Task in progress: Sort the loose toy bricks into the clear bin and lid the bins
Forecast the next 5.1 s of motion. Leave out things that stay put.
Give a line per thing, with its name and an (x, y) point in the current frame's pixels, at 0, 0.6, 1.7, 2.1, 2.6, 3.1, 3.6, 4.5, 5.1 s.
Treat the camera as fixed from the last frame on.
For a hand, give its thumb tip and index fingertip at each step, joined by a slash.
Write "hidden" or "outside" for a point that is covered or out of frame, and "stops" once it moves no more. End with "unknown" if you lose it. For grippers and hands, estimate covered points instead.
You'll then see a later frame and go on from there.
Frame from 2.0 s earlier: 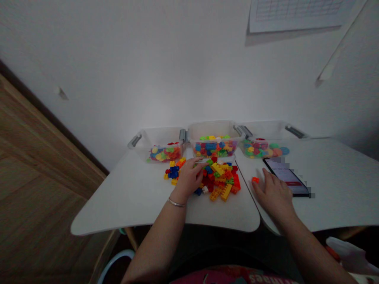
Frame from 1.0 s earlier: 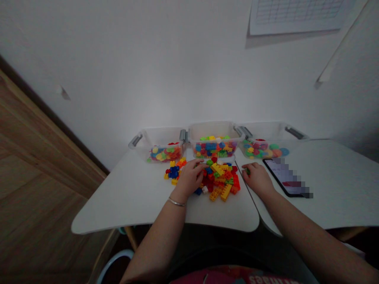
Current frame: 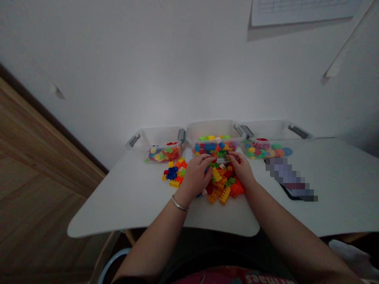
long yellow brick: (216, 174) (216, 174) (216, 174) (216, 174) (216, 174) (219, 170) (220, 167) (240, 139) (233, 135)
left hand: (211, 167)/(216, 160) (217, 175)/(221, 168) (215, 177)/(219, 172) (215, 181)/(218, 173) (215, 179)/(218, 171) (215, 177)/(217, 171) (214, 175)/(218, 171) (211, 172)/(215, 166) (209, 174)/(213, 166)
right hand: (228, 155)/(229, 154) (236, 153)/(235, 154) (233, 133)/(228, 130) (229, 139)/(224, 136) (227, 165)/(223, 155) (220, 177)/(218, 165) (222, 173)/(221, 166) (240, 145)/(248, 142) (234, 135)/(232, 132)

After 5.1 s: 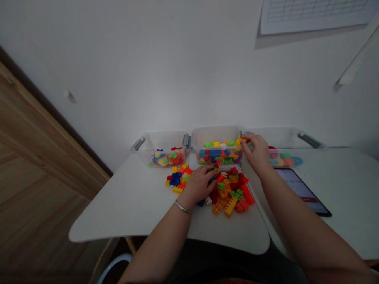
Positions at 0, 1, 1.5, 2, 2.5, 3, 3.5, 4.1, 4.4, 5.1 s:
small red brick: (234, 171) (235, 170) (239, 166) (243, 138) hidden hidden hidden hidden hidden hidden
small green brick: hidden hidden hidden hidden hidden hidden (212, 171) (213, 171) (216, 166) (241, 133)
left hand: (215, 182)/(219, 174) (215, 182)/(219, 173) (215, 182)/(219, 173) (214, 182)/(219, 173) (215, 181)/(219, 173) (215, 176)/(217, 169) (205, 170)/(204, 167) (206, 173)/(206, 172) stops
right hand: (242, 142)/(239, 139) (235, 173)/(231, 166) (236, 170)/(236, 163) (241, 139)/(238, 135) (234, 141)/(229, 140) (244, 138)/(240, 132) (219, 170)/(214, 169) (220, 169)/(217, 170) (224, 165)/(222, 166) (247, 137)/(246, 138)

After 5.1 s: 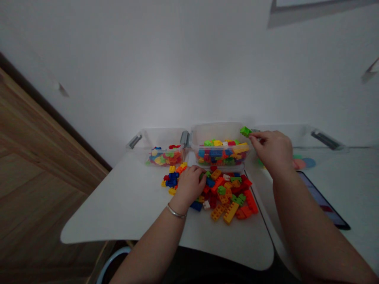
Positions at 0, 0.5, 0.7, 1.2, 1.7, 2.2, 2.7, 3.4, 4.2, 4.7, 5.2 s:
small green brick: (245, 132) (239, 140) hidden hidden hidden hidden hidden hidden hidden hidden hidden
light green brick: (221, 190) (221, 190) (221, 190) (221, 190) (221, 189) (243, 137) (237, 142) hidden hidden hidden hidden
small yellow brick: (216, 174) (216, 174) (216, 174) (216, 174) (216, 174) (216, 174) (216, 174) (216, 174) (215, 171) (244, 132) (237, 142)
right hand: (252, 136)/(250, 137) (247, 140)/(245, 141) (257, 139)/(255, 135) (229, 174)/(224, 173) (225, 192)/(220, 188) (244, 140)/(245, 133) (240, 140)/(240, 135) (223, 165)/(219, 166) (223, 170)/(222, 171) (247, 139)/(246, 140) (246, 139)/(242, 138)

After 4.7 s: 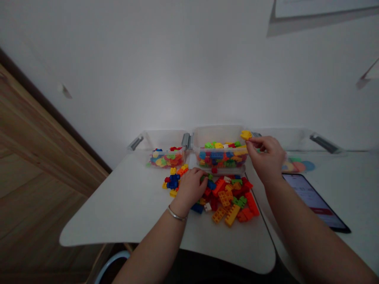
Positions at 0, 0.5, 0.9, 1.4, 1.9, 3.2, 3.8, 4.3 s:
small yellow brick: (246, 135) (238, 145) hidden hidden hidden hidden hidden hidden
blue brick: (211, 185) (211, 185) (211, 185) (211, 185) (216, 170) (218, 147) stops
small lime green brick: hidden hidden (207, 178) (207, 178) (207, 178) (207, 178) (209, 173) (218, 162)
left hand: (206, 178)/(208, 176) (206, 178)/(208, 177) (202, 172)/(205, 170) (199, 173)/(203, 173) (199, 175)/(204, 174) (200, 177)/(201, 178) (205, 174)/(207, 175) (202, 173)/(207, 172)
right hand: (249, 142)/(248, 143) (247, 142)/(244, 141) (230, 160)/(227, 161) (218, 185)/(215, 185) (225, 173)/(224, 175) (223, 164)/(221, 163) (212, 176)/(208, 168) (221, 166)/(219, 161)

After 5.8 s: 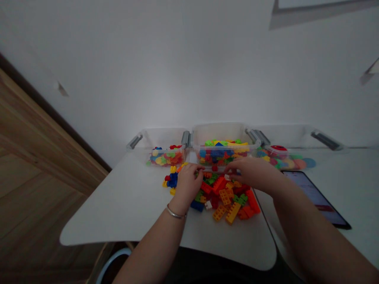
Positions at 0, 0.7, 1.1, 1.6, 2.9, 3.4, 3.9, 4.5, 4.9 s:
small white brick: (227, 177) (228, 176) (251, 138) (252, 134) hidden hidden hidden hidden hidden
long orange brick: (219, 184) (219, 184) (219, 184) (219, 184) (219, 184) (218, 183) (222, 173) (254, 131) (236, 141)
right hand: (230, 175)/(227, 174) (229, 175)/(229, 175) (251, 141)/(252, 136) (254, 135)/(256, 133) (227, 174)/(223, 177) (223, 174)/(221, 175) (230, 162)/(230, 165) (259, 136)/(260, 139) (255, 137)/(257, 142)

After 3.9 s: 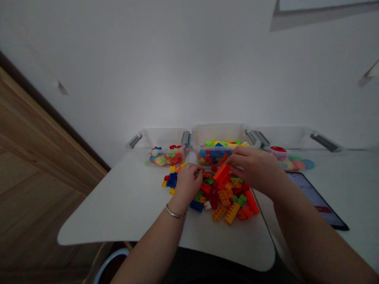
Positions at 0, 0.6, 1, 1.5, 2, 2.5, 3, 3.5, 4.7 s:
long orange brick: (221, 174) (253, 132) (236, 142) stops
short yellow brick: (236, 185) (236, 185) (236, 185) (236, 185) (235, 181) (233, 176) (231, 171) (259, 128) (250, 142)
right hand: (230, 163)/(230, 165) (258, 137)/(259, 140) (255, 138)/(256, 143) (238, 158)/(235, 158) (235, 183)/(229, 184) (236, 184)/(227, 184) (237, 174)/(233, 169) (264, 133)/(264, 126) (228, 183)/(221, 179)

